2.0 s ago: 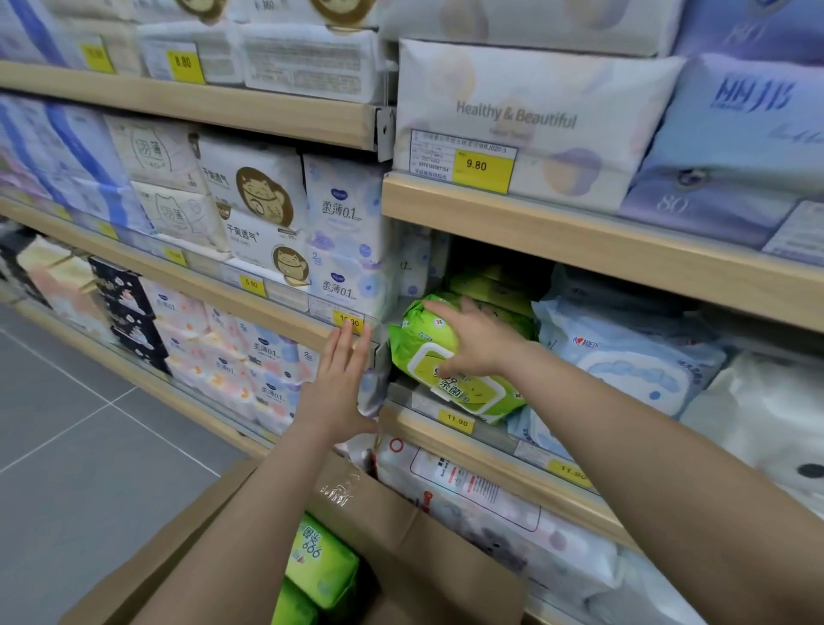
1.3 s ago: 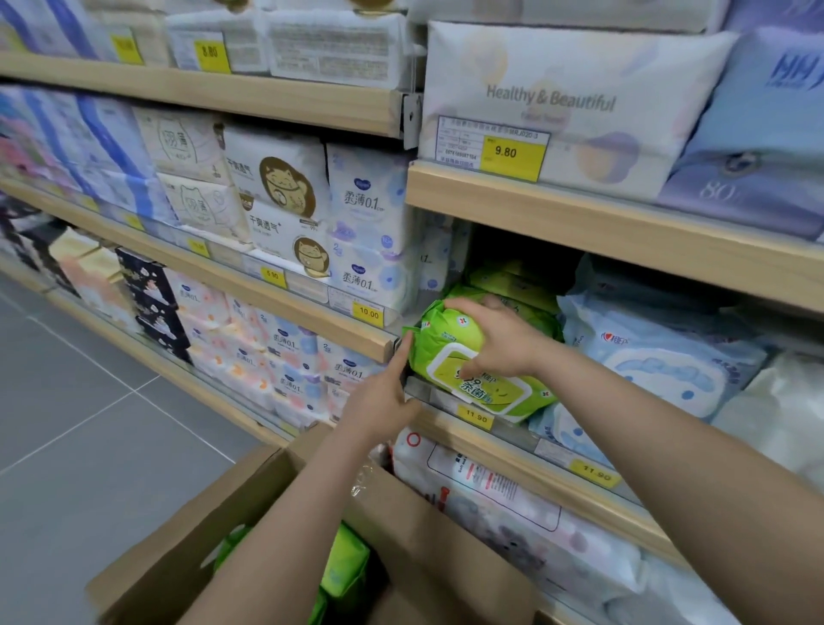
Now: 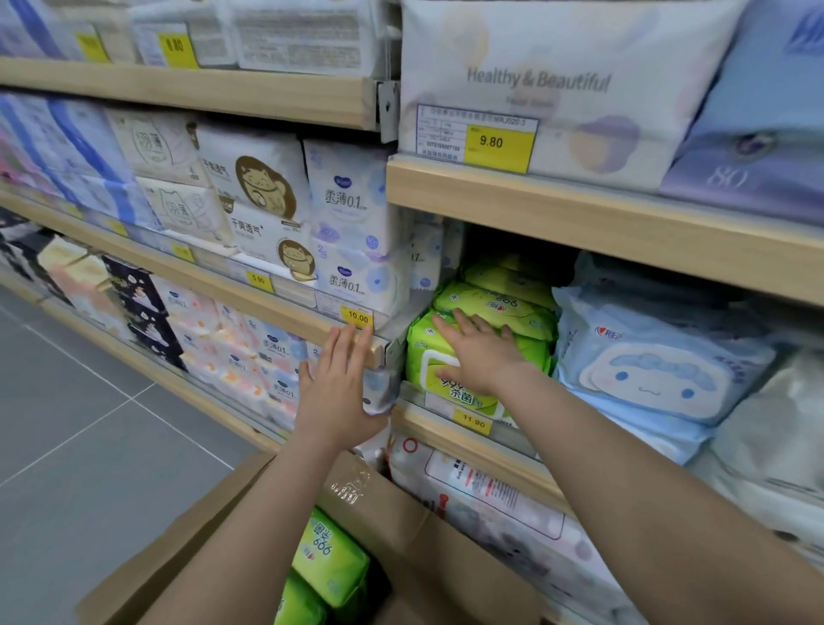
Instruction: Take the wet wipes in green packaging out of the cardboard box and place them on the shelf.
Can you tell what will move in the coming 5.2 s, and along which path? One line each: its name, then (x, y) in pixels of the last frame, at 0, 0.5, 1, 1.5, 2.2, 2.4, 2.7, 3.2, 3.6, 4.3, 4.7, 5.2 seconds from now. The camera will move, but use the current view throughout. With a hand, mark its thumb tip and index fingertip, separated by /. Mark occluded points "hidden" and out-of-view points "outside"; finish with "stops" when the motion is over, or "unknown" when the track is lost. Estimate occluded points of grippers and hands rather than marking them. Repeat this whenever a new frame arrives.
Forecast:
green wet wipes pack: (299, 603) (299, 603) (240, 616) (245, 608) outside outside (302, 583) (393, 524) (394, 521) (398, 523) (402, 514) (444, 301)
green wet wipes pack: (331, 557) (331, 557) (331, 557) (331, 557) (331, 557) (331, 557) (331, 557) (331, 557) (315, 544) (295, 574) (267, 523) (287, 430)
left hand: (391, 408)/(365, 322) (259, 492)/(258, 443) outside/(158, 600) outside/(161, 596) outside/(163, 592) outside/(163, 591) outside/(196, 588) outside/(319, 557) (294, 601)/(329, 541) (308, 601)/(335, 537) (290, 588)/(300, 489) (309, 485)/(301, 398)
right hand: (435, 369)/(433, 311) (369, 426)/(363, 382) outside/(265, 572) outside/(264, 594) outside/(252, 608) outside/(267, 606) outside/(304, 522) (415, 560)/(385, 471) (416, 561)/(387, 471) (412, 567)/(391, 472) (427, 541)/(395, 440) (490, 328)/(437, 260)

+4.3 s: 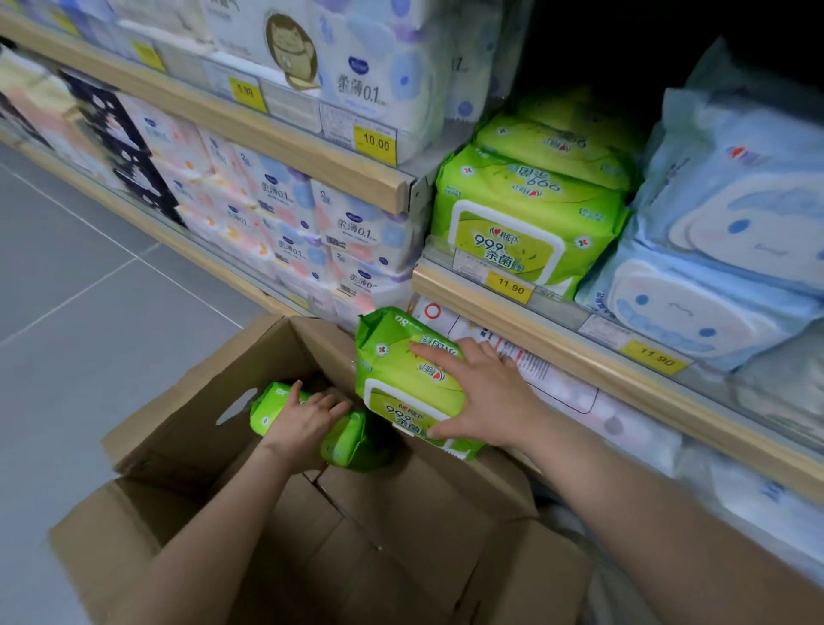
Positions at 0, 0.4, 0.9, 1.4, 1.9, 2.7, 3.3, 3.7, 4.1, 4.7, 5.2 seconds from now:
green wet wipes pack: (420, 384) (432, 352) (506, 93) (525, 89) (558, 95) (596, 40) stops
green wet wipes pack: (312, 425) (278, 378) (295, 281) (310, 298) (321, 284) (356, 279) (492, 248) (502, 167) (510, 164) (507, 160) (501, 162)
left hand: (324, 449)/(350, 398) (303, 437)/(311, 346) (318, 337)/(306, 240) (338, 351)/(321, 258) (340, 334)/(331, 241) (389, 333)/(378, 231) (478, 335)/(469, 172) (528, 176)/(517, 54) (539, 167)/(548, 49) (513, 196)/(543, 82) (640, 250)/(645, 171)
right hand: (429, 428)/(411, 337) (453, 403)/(422, 293) (562, 154)/(501, 35) (492, 154)/outside (514, 132)/(510, 19) (488, 222)/(497, 74) (552, 315)/(595, 148) (599, 193)/(627, 90) (591, 196)/(609, 97) (613, 218)/(615, 110) (725, 332)/(733, 232)

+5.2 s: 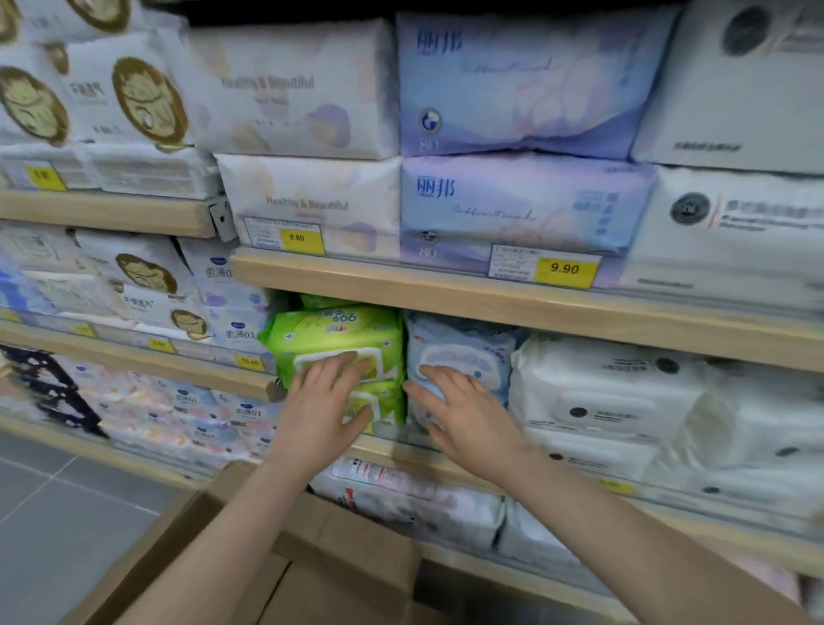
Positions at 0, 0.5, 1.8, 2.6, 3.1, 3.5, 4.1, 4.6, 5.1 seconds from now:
white wet wipes pack: (605, 389) (605, 389) (605, 389) (576, 380) (579, 375) (572, 376) (578, 373) (615, 381) (615, 381)
white wet wipes pack: (766, 419) (766, 419) (780, 416) (811, 421) (811, 421) (783, 415) (765, 410) stops
left hand: (368, 407)/(367, 365) (627, 488)/(630, 424) (715, 422)/(738, 377) (546, 422)/(572, 359) (541, 395)/(578, 350) (631, 442)/(642, 366) (595, 423)/(577, 363) (366, 395)/(370, 331) (361, 381)/(370, 329)
right hand: (435, 431)/(412, 385) (671, 498)/(667, 435) (751, 455)/(792, 390) (611, 433)/(623, 359) (597, 423)/(625, 367) (716, 428)/(729, 378) (648, 409)/(665, 357) (442, 370)/(449, 313) (436, 372)/(446, 313)

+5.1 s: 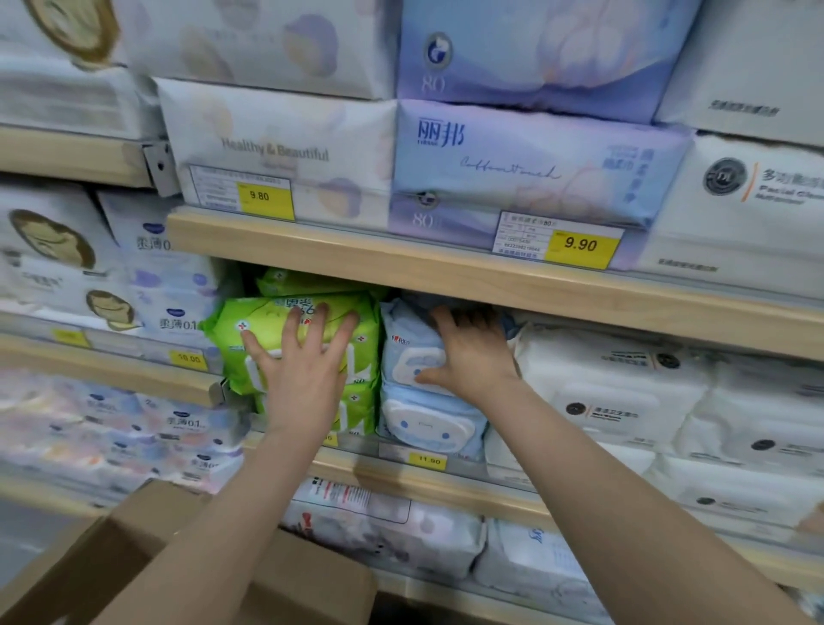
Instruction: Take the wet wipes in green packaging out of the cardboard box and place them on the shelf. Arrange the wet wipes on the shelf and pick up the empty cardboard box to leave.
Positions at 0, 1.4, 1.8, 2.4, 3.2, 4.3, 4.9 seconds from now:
green wet wipes pack: (296, 341) (307, 340) (313, 330) (309, 330) (304, 330) (276, 337) (276, 337)
cardboard box: (206, 567) (206, 567) (206, 567) (206, 567) (206, 567) (206, 567) outside
blue cartoon wet wipes pack: (431, 345) (447, 347) (459, 354) (459, 354) (459, 354) (459, 354) hidden
left hand: (330, 383)/(343, 322) (307, 399)/(284, 318) (293, 362)/(256, 296) (306, 369)/(295, 303) (328, 364)/(313, 301) outside outside
right hand: (418, 374)/(431, 307) (357, 358)/(371, 298) (305, 351)/(318, 290) (337, 351)/(346, 315) (348, 328)/(350, 293) (263, 603)/(245, 557) (253, 588)/(206, 549)

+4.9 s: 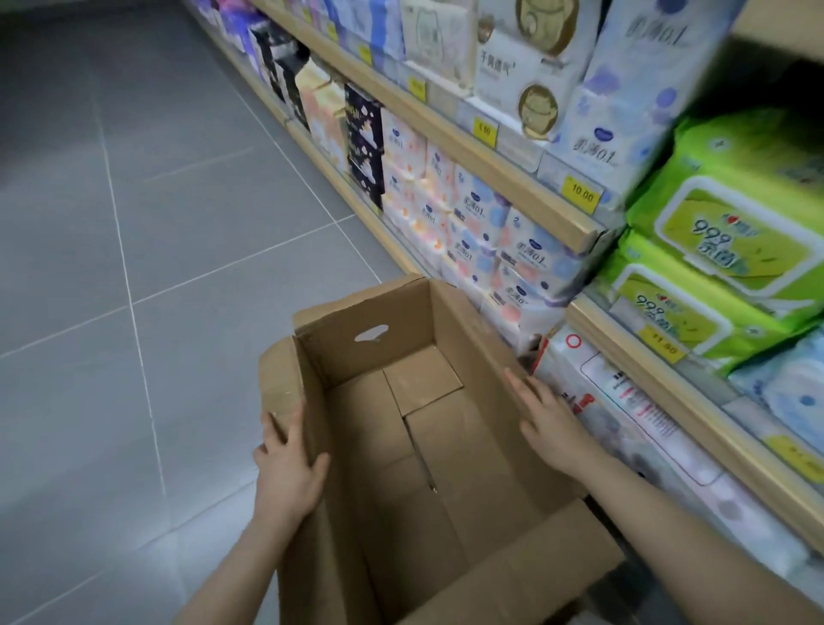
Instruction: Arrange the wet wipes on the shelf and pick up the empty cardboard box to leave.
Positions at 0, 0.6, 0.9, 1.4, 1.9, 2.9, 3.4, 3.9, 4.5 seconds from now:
cardboard box: (425, 464) (291, 289) (286, 69) hidden hidden outside outside outside outside
left hand: (320, 450)/(297, 397) (198, 299)/(167, 240) (191, 231)/(164, 176) outside outside outside outside outside outside
right hand: (525, 418)/(507, 366) (457, 258)/(436, 203) (458, 189)/(435, 135) outside outside outside outside outside outside

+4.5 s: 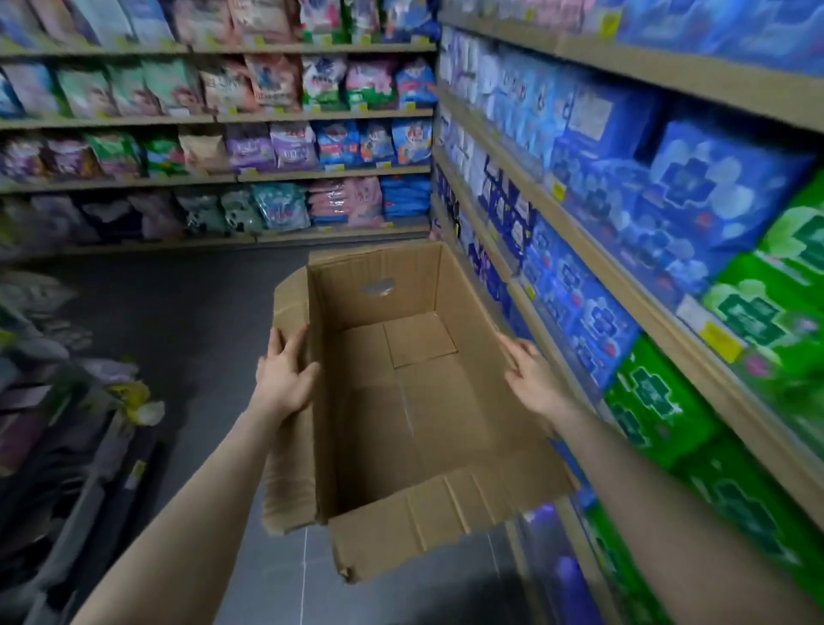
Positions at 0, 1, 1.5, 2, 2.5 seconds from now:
cardboard box: (406, 406) (369, 188) (363, 156) (370, 146) (380, 192)
left hand: (314, 360)/(304, 321) (323, 169)/(316, 150) (330, 138)/(325, 125) (343, 134)/(338, 126) (358, 194)/(359, 182)
right hand: (511, 370)/(499, 330) (420, 172)/(415, 151) (405, 146)/(405, 133) (404, 140)/(406, 131) (409, 193)/(409, 178)

